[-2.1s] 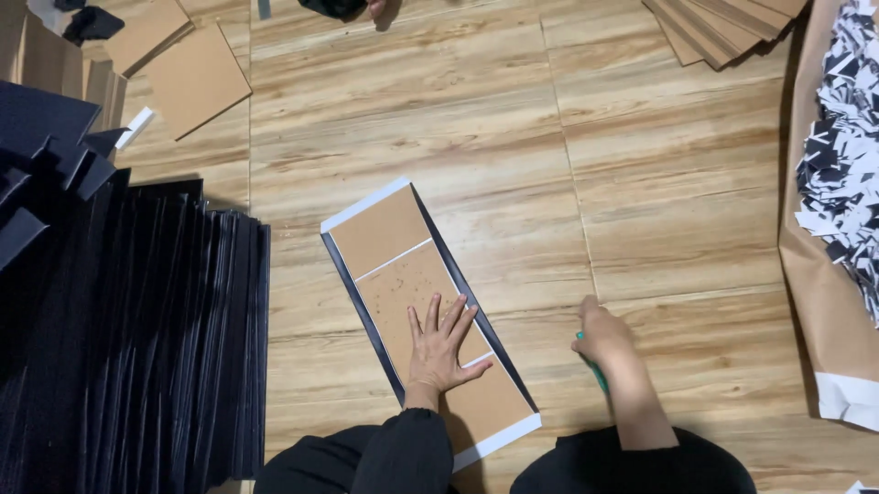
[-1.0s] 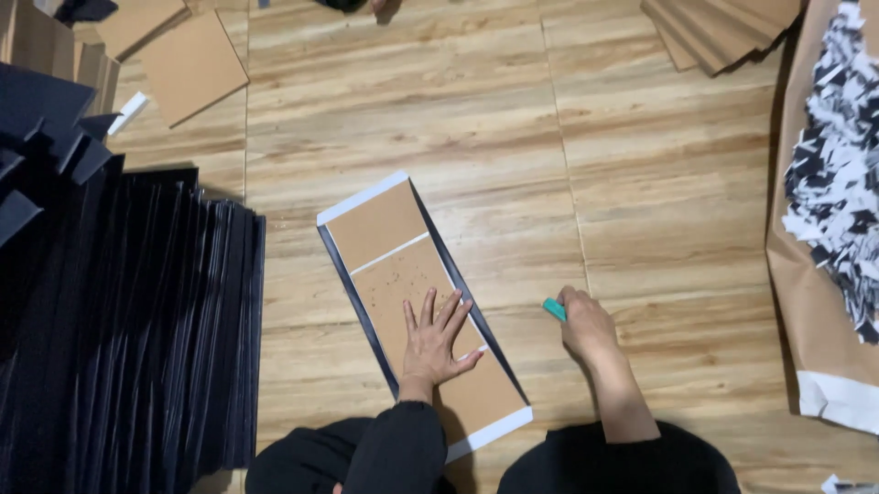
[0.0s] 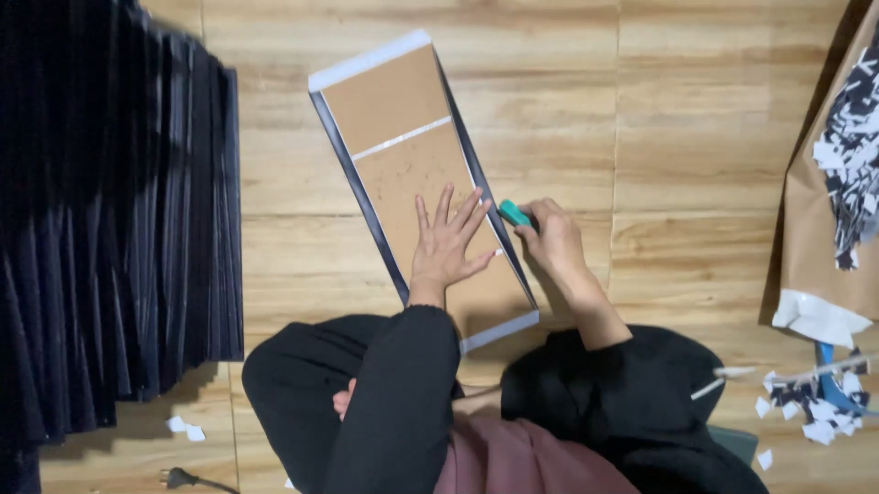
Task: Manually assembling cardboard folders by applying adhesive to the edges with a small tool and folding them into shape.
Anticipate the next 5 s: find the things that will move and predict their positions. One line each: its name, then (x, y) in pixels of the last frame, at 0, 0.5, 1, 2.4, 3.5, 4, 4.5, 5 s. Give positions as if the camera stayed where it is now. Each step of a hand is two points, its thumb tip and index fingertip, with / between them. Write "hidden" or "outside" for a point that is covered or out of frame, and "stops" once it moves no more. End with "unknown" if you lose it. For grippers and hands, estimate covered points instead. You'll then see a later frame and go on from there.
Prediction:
small green tool: (518, 215) (512, 302) (498, 222) (470, 152) (440, 86) (423, 61) (438, 148) (458, 184)
left hand: (493, 253)/(491, 202) (468, 246)/(491, 211) (462, 242)/(482, 204) (467, 248)/(485, 211) stops
right hand: (516, 232)/(522, 213) (513, 310)/(518, 302) (501, 238)/(506, 223) (475, 170)/(477, 157) (444, 105)/(445, 88) (435, 76)/(432, 61) (446, 157)/(446, 149) (467, 195)/(466, 184)

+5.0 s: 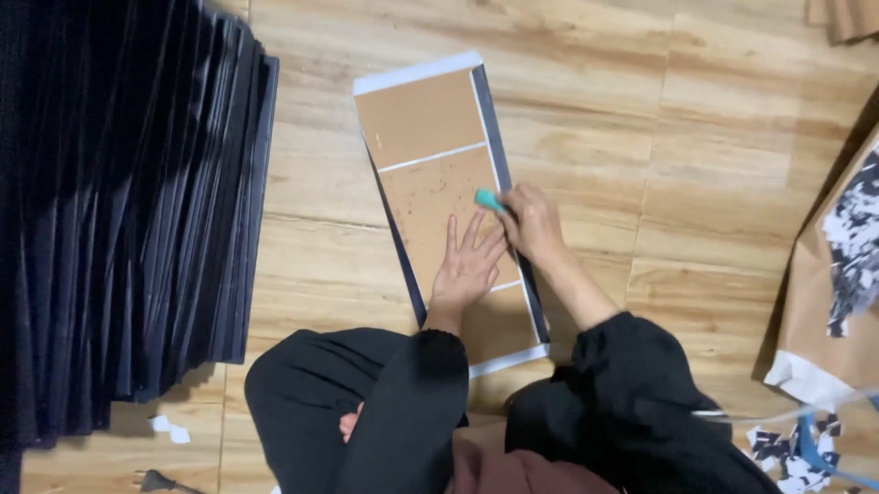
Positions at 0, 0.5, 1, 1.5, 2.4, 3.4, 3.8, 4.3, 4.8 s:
brown cardboard folder with black edges: (452, 217) (452, 217) (452, 217) (452, 217) (444, 220) (678, 170) (486, 201) (480, 203) (473, 202)
small green tool: (492, 203) (513, 241) (535, 300) (539, 325) (665, 293) (718, 317) (600, 280) (567, 313) (543, 277)
left hand: (493, 263)/(511, 231) (488, 256)/(503, 220) (488, 255)/(507, 218) (488, 256)/(506, 222) (504, 260)/(518, 247) (645, 204)/(641, 193) (436, 182)/(388, 137) (525, 252)/(548, 215) (503, 237)/(535, 211)
right hand: (499, 215)/(500, 205) (516, 250)/(519, 244) (540, 311)/(545, 302) (544, 337)/(548, 325) (668, 290)/(679, 276) (759, 310)/(729, 287) (607, 274)/(592, 279) (567, 323)/(558, 304) (547, 286)/(545, 274)

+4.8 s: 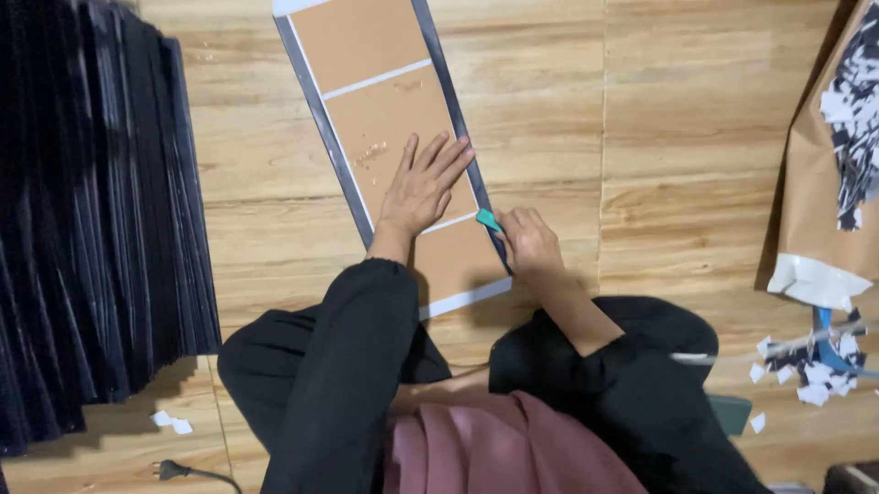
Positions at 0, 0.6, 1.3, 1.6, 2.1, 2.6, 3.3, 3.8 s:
small green tool: (490, 222) (488, 164) (468, 106) (453, 121) (452, 57) (434, 56) (438, 49) (471, 160)
left hand: (444, 187)/(472, 152) (447, 182)/(472, 152) (451, 179)/(462, 157) (445, 173)/(456, 152) (443, 178)/(453, 157) (440, 177)/(453, 154) (439, 174)/(451, 151) (436, 176)/(448, 139)
right hand: (493, 232)/(495, 219) (488, 182)/(493, 163) (472, 126)/(475, 109) (464, 136)/(463, 119) (454, 75)/(458, 59) (438, 76)/(441, 64) (444, 67)/(445, 50) (476, 178)/(476, 160)

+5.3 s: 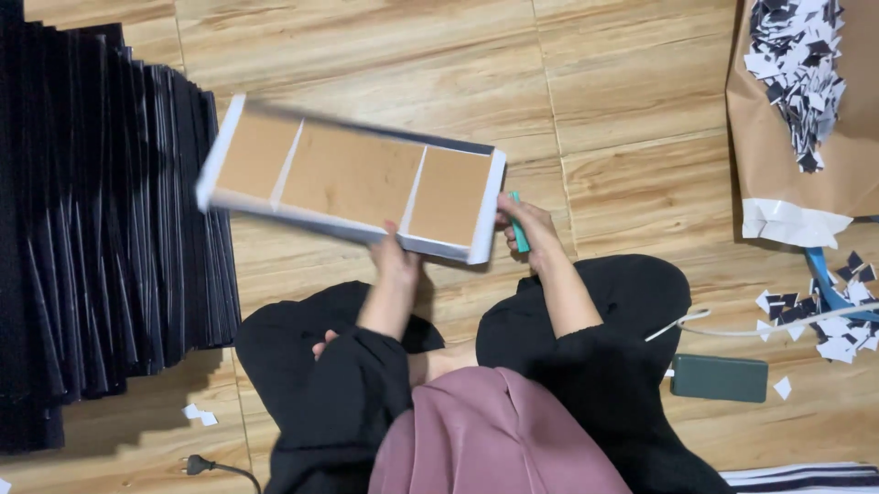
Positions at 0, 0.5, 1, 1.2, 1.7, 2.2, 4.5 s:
brown cardboard folder with black edges: (352, 178) (372, 223) (360, 222) (360, 222) (360, 222) (360, 222) (356, 98)
small green tool: (518, 224) (512, 201) (513, 201) (510, 163) (494, 192) (487, 253) (554, 225)
left hand: (386, 220)/(376, 234) (467, 240)/(465, 188) (482, 234)/(501, 183) (475, 226)/(487, 180) (469, 216)/(477, 184) (462, 207)/(475, 185) (170, 117)/(152, 74)
right hand: (502, 198)/(504, 205) (493, 228)/(516, 202) (514, 195)/(509, 195) (506, 169)/(511, 153) (495, 204)/(498, 192) (493, 264)/(495, 254) (634, 179)/(559, 175)

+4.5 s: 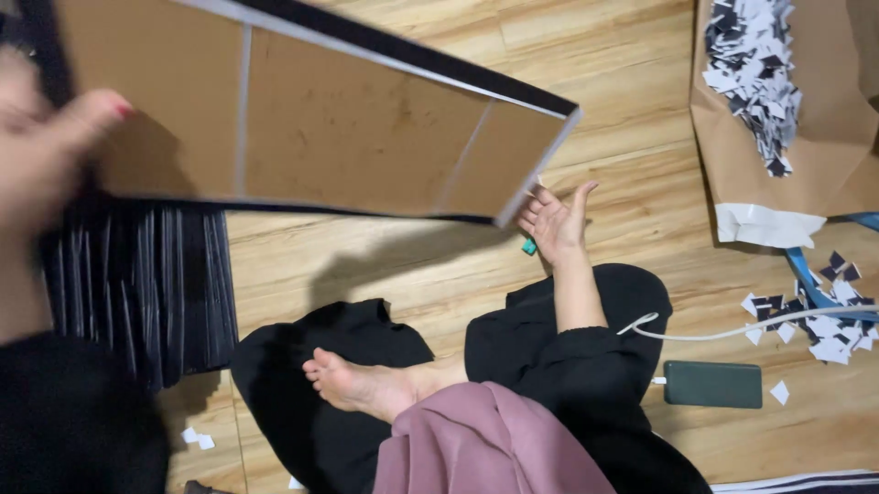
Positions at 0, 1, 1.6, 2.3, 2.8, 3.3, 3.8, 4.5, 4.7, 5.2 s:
brown cardboard folder with black edges: (330, 117) (341, 208) stops
small green tool: (530, 246) (530, 246) (520, 204) (479, 206) (465, 262) (460, 168) (464, 240) (473, 184) (477, 214) (468, 234)
left hand: (144, 137)/(127, 98) (444, 247)/(459, 157) (442, 248)/(466, 172) (443, 244)/(458, 179) (438, 249)/(458, 183) (438, 217)/(446, 170) (446, 222)/(455, 159) (444, 235)/(447, 154) stops
right hand: (600, 180)/(530, 181) (466, 200)/(469, 188) (514, 216)/(532, 197) (484, 223)/(485, 209) (473, 272)/(471, 254) (466, 183)/(462, 157) (467, 247)/(472, 217) (477, 201)/(477, 175) (482, 236)/(484, 210) (485, 254)/(480, 229)

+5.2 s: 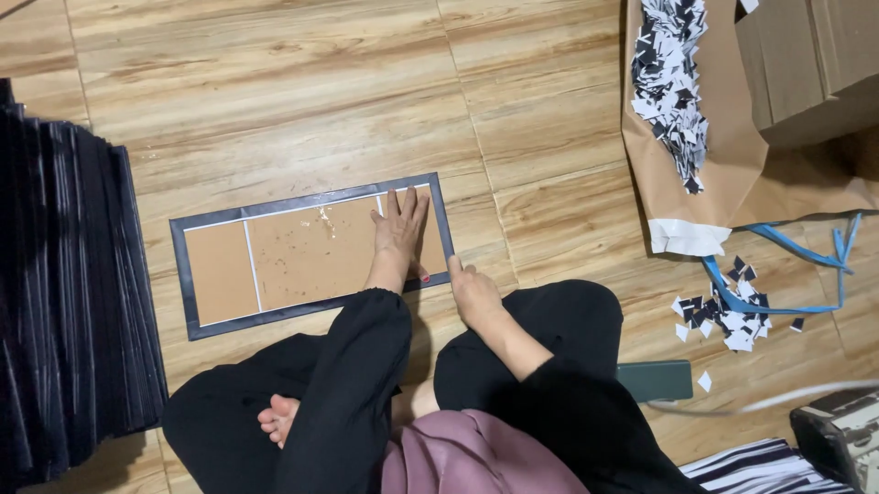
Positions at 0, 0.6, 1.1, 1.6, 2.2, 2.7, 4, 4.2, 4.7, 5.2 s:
brown cardboard folder with black edges: (316, 254) (329, 245) (329, 257) (318, 270) (325, 128) (351, 205) (347, 219) stops
small green tool: (448, 275) (440, 302) (441, 303) (443, 303) (498, 223) (492, 223) (441, 235) (414, 198) (395, 204) (390, 158)
left hand: (423, 280)/(423, 195) (338, 205)/(326, 187) (338, 226)/(325, 206) (323, 241)/(315, 229) (245, 136)/(243, 115) (340, 237)/(300, 213) (382, 256)/(356, 225) stops
right hand: (466, 294)/(458, 269) (454, 316)/(437, 289) (455, 316)/(437, 289) (457, 317)/(440, 287) (493, 232)/(518, 206) (487, 229)/(513, 211) (446, 249)/(451, 215) (423, 209)/(422, 180) (405, 225)/(398, 205) (394, 180)/(395, 150)

